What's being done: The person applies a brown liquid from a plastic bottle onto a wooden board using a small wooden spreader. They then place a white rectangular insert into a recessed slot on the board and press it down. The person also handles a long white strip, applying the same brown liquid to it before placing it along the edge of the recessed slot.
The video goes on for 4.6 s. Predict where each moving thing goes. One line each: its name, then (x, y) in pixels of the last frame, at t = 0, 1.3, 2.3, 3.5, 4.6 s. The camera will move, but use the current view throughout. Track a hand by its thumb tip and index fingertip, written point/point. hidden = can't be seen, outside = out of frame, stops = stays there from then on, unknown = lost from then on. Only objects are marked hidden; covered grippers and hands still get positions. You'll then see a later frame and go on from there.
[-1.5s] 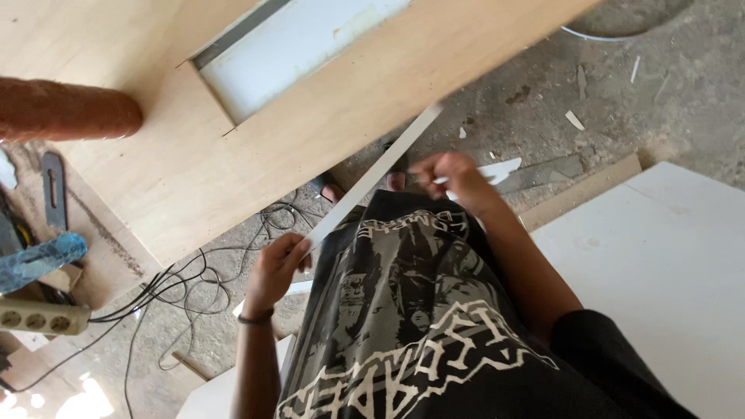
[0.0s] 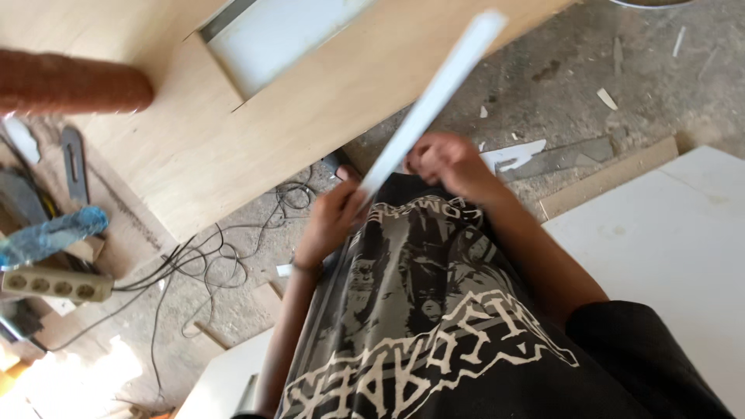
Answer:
long white edging strip: (382, 170) (338, 224) (348, 193) (309, 197) (350, 169)
left hand: (369, 200)/(366, 206) (335, 242)/(331, 259) (356, 205)/(360, 210) (321, 199)/(331, 212) (357, 172)/(361, 174)
right hand: (428, 154)/(411, 150) (495, 39)/(492, 59) (411, 110)/(402, 123) (372, 84)/(371, 95) (355, 145)/(357, 140)

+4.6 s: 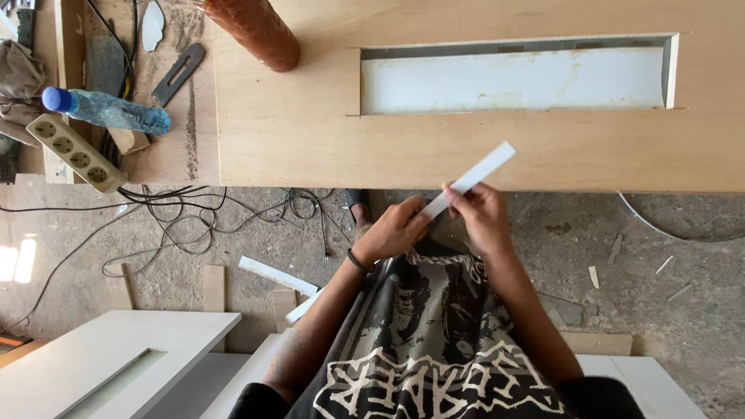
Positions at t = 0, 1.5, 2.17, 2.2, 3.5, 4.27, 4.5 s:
long white edging strip: (431, 211) (342, 145) (189, 170) (189, 171) (199, 175) stops
short white edging piece: hidden hidden (317, 137) (322, 135) (358, 82) hidden hidden
plastic bottle of brown glue: (251, 28) (251, 28) (251, 28) (251, 28) (251, 28) (250, 33) outside
left hand: (426, 216)/(425, 219) (322, 151)/(328, 164) (267, 124)/(268, 123) (266, 123)/(267, 119) (252, 109)/(231, 102) (268, 30)/outside (259, 18)/outside
right hand: (443, 196)/(442, 193) (316, 141)/(328, 151) (299, 157)/(312, 153) (308, 154)/(318, 152) (360, 89)/(361, 94) outside unknown

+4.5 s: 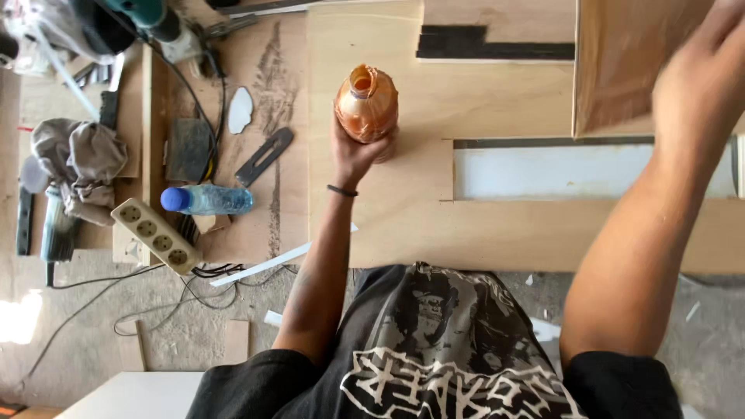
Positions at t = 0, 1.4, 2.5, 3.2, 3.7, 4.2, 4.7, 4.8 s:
short white edging piece: hidden (549, 143) (557, 139) (570, 139) (569, 140) (572, 139) (537, 175) (537, 172)
plastic bottle of brown glue: (367, 111) (439, 229) (441, 217) (472, 251) (458, 217) (423, 214) (363, 133) (364, 132)
flat brown spreader: hidden (503, 184) (509, 181) (523, 180) (520, 192) (510, 191) (493, 222) (495, 220)
left hand: (392, 136)/(348, 89) (465, 252)/(436, 207) (450, 245)/(435, 197) (479, 281)/(464, 230) (462, 247)/(448, 190) (425, 243)/(414, 184) (393, 160)/(360, 123) (392, 160)/(363, 125)

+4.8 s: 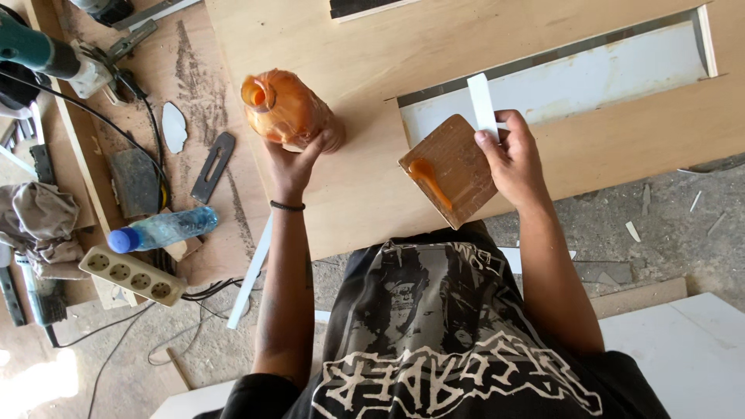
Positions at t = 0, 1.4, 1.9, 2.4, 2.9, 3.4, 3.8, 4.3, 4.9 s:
short white edging piece: (483, 107) (437, 36) stops
flat brown spreader: (452, 170) (475, 112) (441, 138) (446, 136) (439, 143) (437, 141) (454, 136) (458, 125) (442, 122)
left hand: (332, 135)/(291, 107) (421, 105)/(427, 111) (404, 127)/(404, 121) (407, 117)/(413, 106) (409, 115)/(411, 108) (410, 114)/(407, 112) (406, 113)/(409, 108) (408, 112)/(410, 106) (418, 103)/(413, 98)
right hand: (480, 133)/(485, 125) (479, 105)/(481, 104) (447, 132)/(464, 134) (462, 136)/(437, 135) (451, 135)/(433, 140) (448, 134)/(457, 134) (482, 128)/(450, 136) (478, 122)/(456, 126) (451, 114)/(445, 121)

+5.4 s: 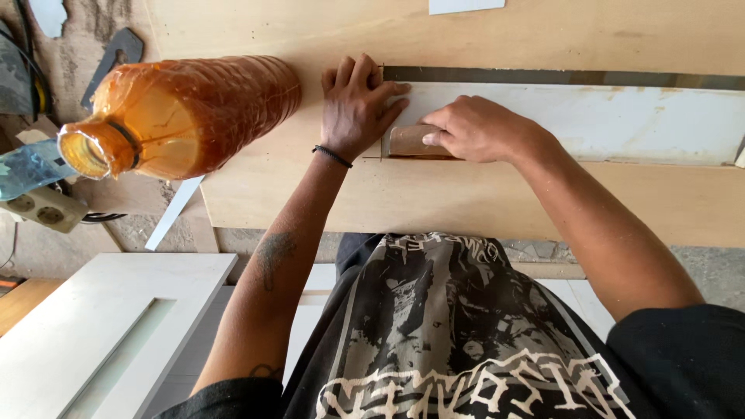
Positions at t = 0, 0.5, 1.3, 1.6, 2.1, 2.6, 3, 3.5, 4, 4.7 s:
flat brown spreader: (421, 140) (422, 140) (490, 138) (489, 142) (545, 135) (526, 146) (553, 141) (575, 148) (586, 163) (571, 139)
left hand: (409, 96)/(400, 89) (409, 96)/(397, 90) (405, 98)/(400, 89) (406, 98)/(403, 90) (473, 120)/(501, 91) (485, 122)/(505, 80) (485, 124)/(505, 83) (484, 127)/(502, 88) stops
right hand: (431, 143)/(429, 137) (432, 143)/(429, 134) (499, 138)/(493, 135) (500, 144)/(494, 146) (554, 130)/(577, 142) (538, 147)/(519, 140) (571, 144)/(563, 148) (604, 151)/(573, 143) (613, 165)/(578, 160) (575, 142)/(579, 142)

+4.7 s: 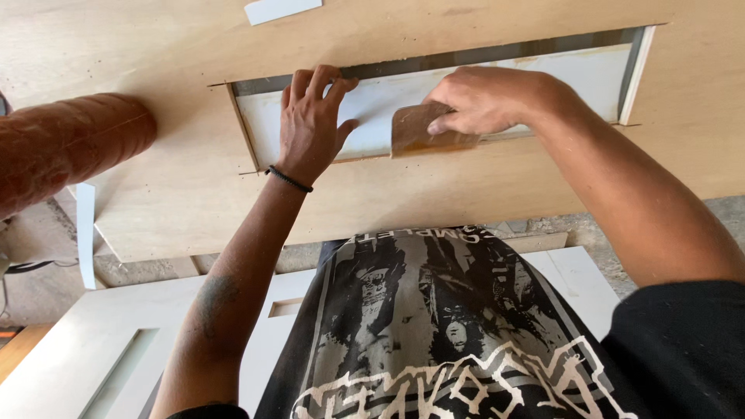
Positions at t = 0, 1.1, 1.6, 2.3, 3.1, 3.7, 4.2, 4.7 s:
flat brown spreader: (431, 129) (498, 152) (503, 128) (543, 119) (586, 111) (587, 111) (606, 118) (584, 118)
left hand: (356, 125)/(351, 87) (344, 127)/(346, 91) (353, 124)/(353, 86) (404, 128)/(412, 100) (467, 133)/(483, 80) (467, 134)/(481, 81) (469, 134)/(483, 80) (469, 132)/(485, 77)
right hand: (431, 132)/(442, 130) (514, 150)/(490, 148) (515, 129)/(505, 124) (559, 118)/(549, 118) (602, 112)/(585, 112) (611, 115)/(588, 111) (610, 129)/(576, 120) (598, 118)/(589, 120)

